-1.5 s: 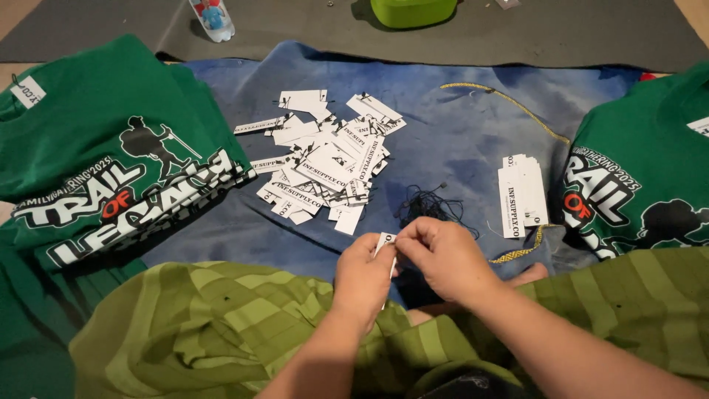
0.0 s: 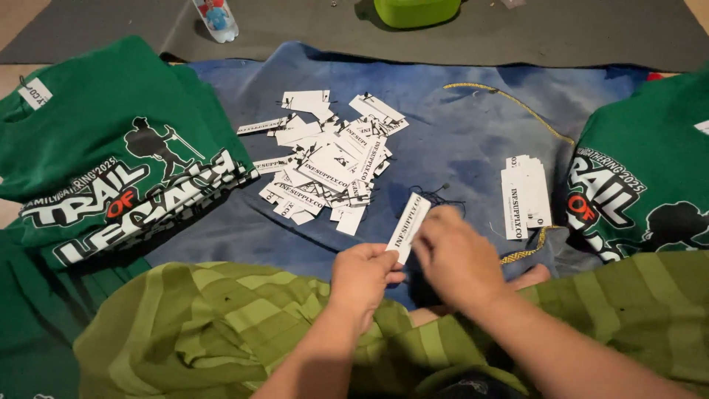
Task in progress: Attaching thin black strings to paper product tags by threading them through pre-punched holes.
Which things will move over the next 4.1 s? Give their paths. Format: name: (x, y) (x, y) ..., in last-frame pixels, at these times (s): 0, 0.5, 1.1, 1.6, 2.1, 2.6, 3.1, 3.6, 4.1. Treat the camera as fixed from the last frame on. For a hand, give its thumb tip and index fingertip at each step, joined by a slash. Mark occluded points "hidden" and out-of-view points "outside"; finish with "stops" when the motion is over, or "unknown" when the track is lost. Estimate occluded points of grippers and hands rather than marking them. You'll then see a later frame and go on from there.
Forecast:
white paper tag: (408, 227) (419, 217) (420, 218) (416, 217) (411, 229) (409, 240) (377, 262) (399, 290) (392, 280)
thin black string: hidden hidden hidden (399, 252) (398, 253) (400, 241) (360, 230) (391, 240) (391, 244)
left hand: (396, 253)/(393, 251) (400, 255)/(403, 254) (399, 255)/(403, 255) (395, 253)/(399, 251) (390, 252)/(395, 251) (395, 247)/(402, 238) (359, 233)/(362, 227) (399, 254)/(409, 250) (388, 250)/(394, 245)
right hand: (417, 242)/(424, 248) (409, 253)/(418, 260) (409, 256)/(419, 263) (408, 254)/(415, 257) (411, 259)/(412, 255) (419, 229)/(417, 231) (488, 204)/(481, 209) (399, 245)/(390, 244) (407, 249)/(402, 256)

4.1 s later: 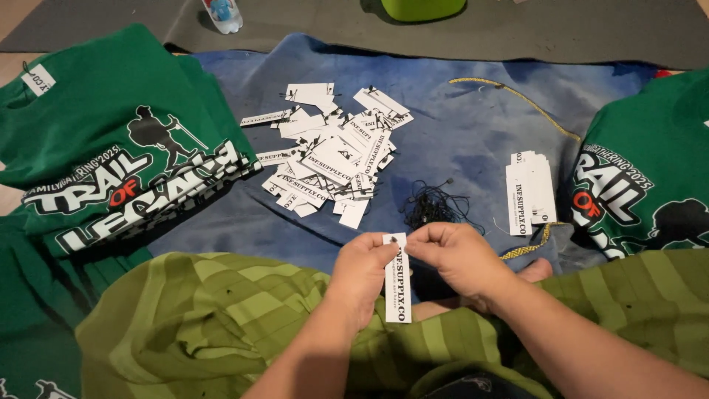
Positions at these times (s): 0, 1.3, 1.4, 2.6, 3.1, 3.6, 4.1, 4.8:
left hand: (393, 248)/(399, 243) (396, 233)/(404, 245) (390, 235)/(398, 244) (395, 233)/(397, 244) (394, 228)/(402, 241) (390, 236)/(395, 243) (392, 231)/(404, 247) (387, 229)/(399, 237)

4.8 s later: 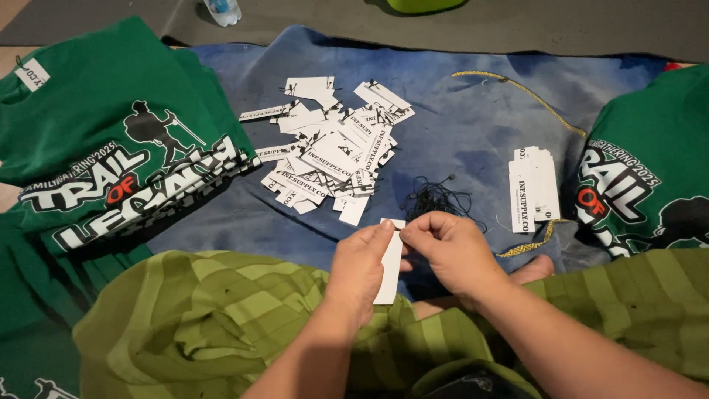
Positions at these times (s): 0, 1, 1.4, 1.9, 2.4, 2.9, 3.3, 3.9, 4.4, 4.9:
white paper tag: (390, 263) (392, 269) (397, 281) (393, 274) (410, 249) (333, 208) stops
thin black string: (398, 229) (403, 229) (389, 238) (396, 233) (409, 232) (351, 217) (305, 206) stops
left hand: (388, 224)/(399, 232) (403, 238)/(406, 239) (396, 240)/(407, 232) (395, 231)/(405, 231) (410, 239)/(406, 242) (372, 234)/(335, 205) (406, 256)/(399, 228) (399, 253)/(401, 251) (400, 240)/(402, 234) (402, 251)/(406, 243)
right hand: (407, 233)/(404, 241) (414, 230)/(414, 235) (404, 235)/(399, 241) (405, 239)/(403, 239) (417, 233)/(416, 240) (437, 253)/(433, 243) (441, 245)/(433, 228) (419, 242)/(415, 245) (431, 239)/(414, 203) (440, 217)/(434, 215)

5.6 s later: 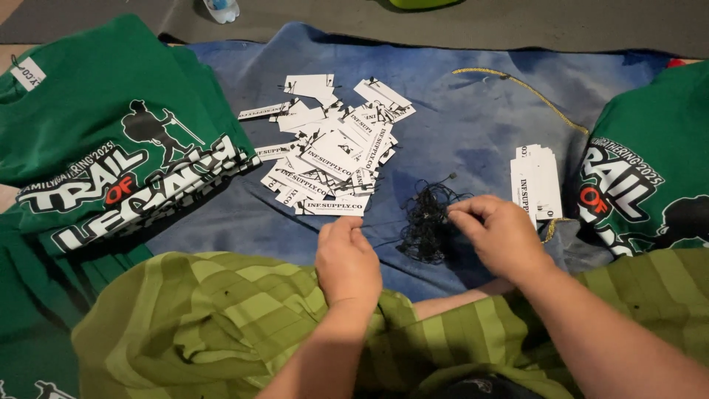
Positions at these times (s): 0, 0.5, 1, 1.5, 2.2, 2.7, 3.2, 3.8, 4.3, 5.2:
white paper tag: hidden hidden hidden (511, 194) (514, 176) (395, 249) (395, 270) (408, 266) (400, 269) (419, 255)
white paper tag: hidden hidden hidden hidden (512, 165) (423, 177) stops
thin black string: (445, 211) (494, 207) (482, 227) (481, 227) (485, 231) (444, 233) (394, 235) (398, 229) stops
left hand: (353, 231)/(360, 226) (391, 242)/(398, 238) (392, 245)/(389, 225) (392, 243)/(390, 228) (395, 239)/(388, 229) (390, 232)/(391, 232) (392, 238)/(394, 237) (401, 236)/(406, 237) (400, 244)/(404, 241) (397, 242)/(407, 233)
right hand: (456, 218)/(452, 215) (509, 176)/(507, 188) (504, 212)/(532, 198) (509, 214)/(533, 214) (510, 191)/(516, 209) (407, 267)/(418, 278) (409, 249)/(400, 248) (412, 231)/(405, 234) (412, 240)/(410, 243) (416, 230)/(426, 243)

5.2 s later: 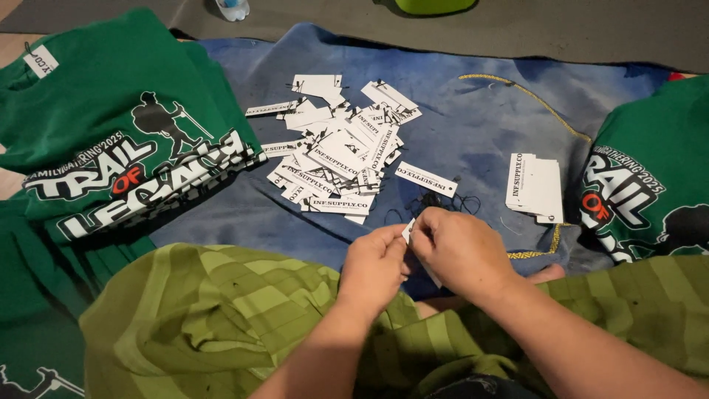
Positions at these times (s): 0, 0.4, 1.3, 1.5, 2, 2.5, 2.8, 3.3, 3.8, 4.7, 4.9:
white paper tag: (421, 255) (421, 263) (407, 265) (404, 266) (396, 263) (395, 263) (401, 274) (405, 267) stops
left hand: (399, 241)/(409, 233) (397, 237)/(405, 238) (408, 253)/(398, 210) (394, 233)/(397, 222) (387, 231)/(391, 224) (389, 227)/(390, 218) (400, 222)/(403, 223) (400, 225)/(402, 228) (407, 226)/(413, 231) (401, 233)/(400, 227) (399, 230)/(397, 229)
right hand: (419, 229)/(429, 243) (418, 233)/(425, 246) (414, 232)/(415, 240) (411, 232)/(415, 240) (412, 239)/(415, 224) (414, 237)/(413, 243) (406, 243)/(401, 244) (418, 233)/(412, 240) (416, 234)/(415, 243) (416, 240)/(415, 249) (412, 239)/(412, 246)

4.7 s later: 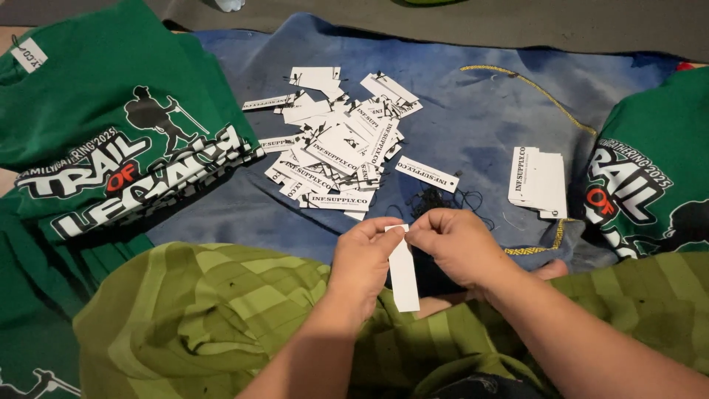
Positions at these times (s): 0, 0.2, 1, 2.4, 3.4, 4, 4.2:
left hand: (400, 229)/(400, 223) (398, 225)/(396, 225) (398, 230)/(401, 223) (388, 217)/(396, 217) (410, 240)/(413, 239) (394, 228)/(399, 226) (396, 227)/(401, 228)
right hand: (416, 236)/(414, 245) (412, 235)/(411, 242) (419, 233)/(418, 241) (412, 230)/(411, 234) (419, 227)/(415, 229) (402, 240)/(403, 235) (401, 233)/(408, 242)

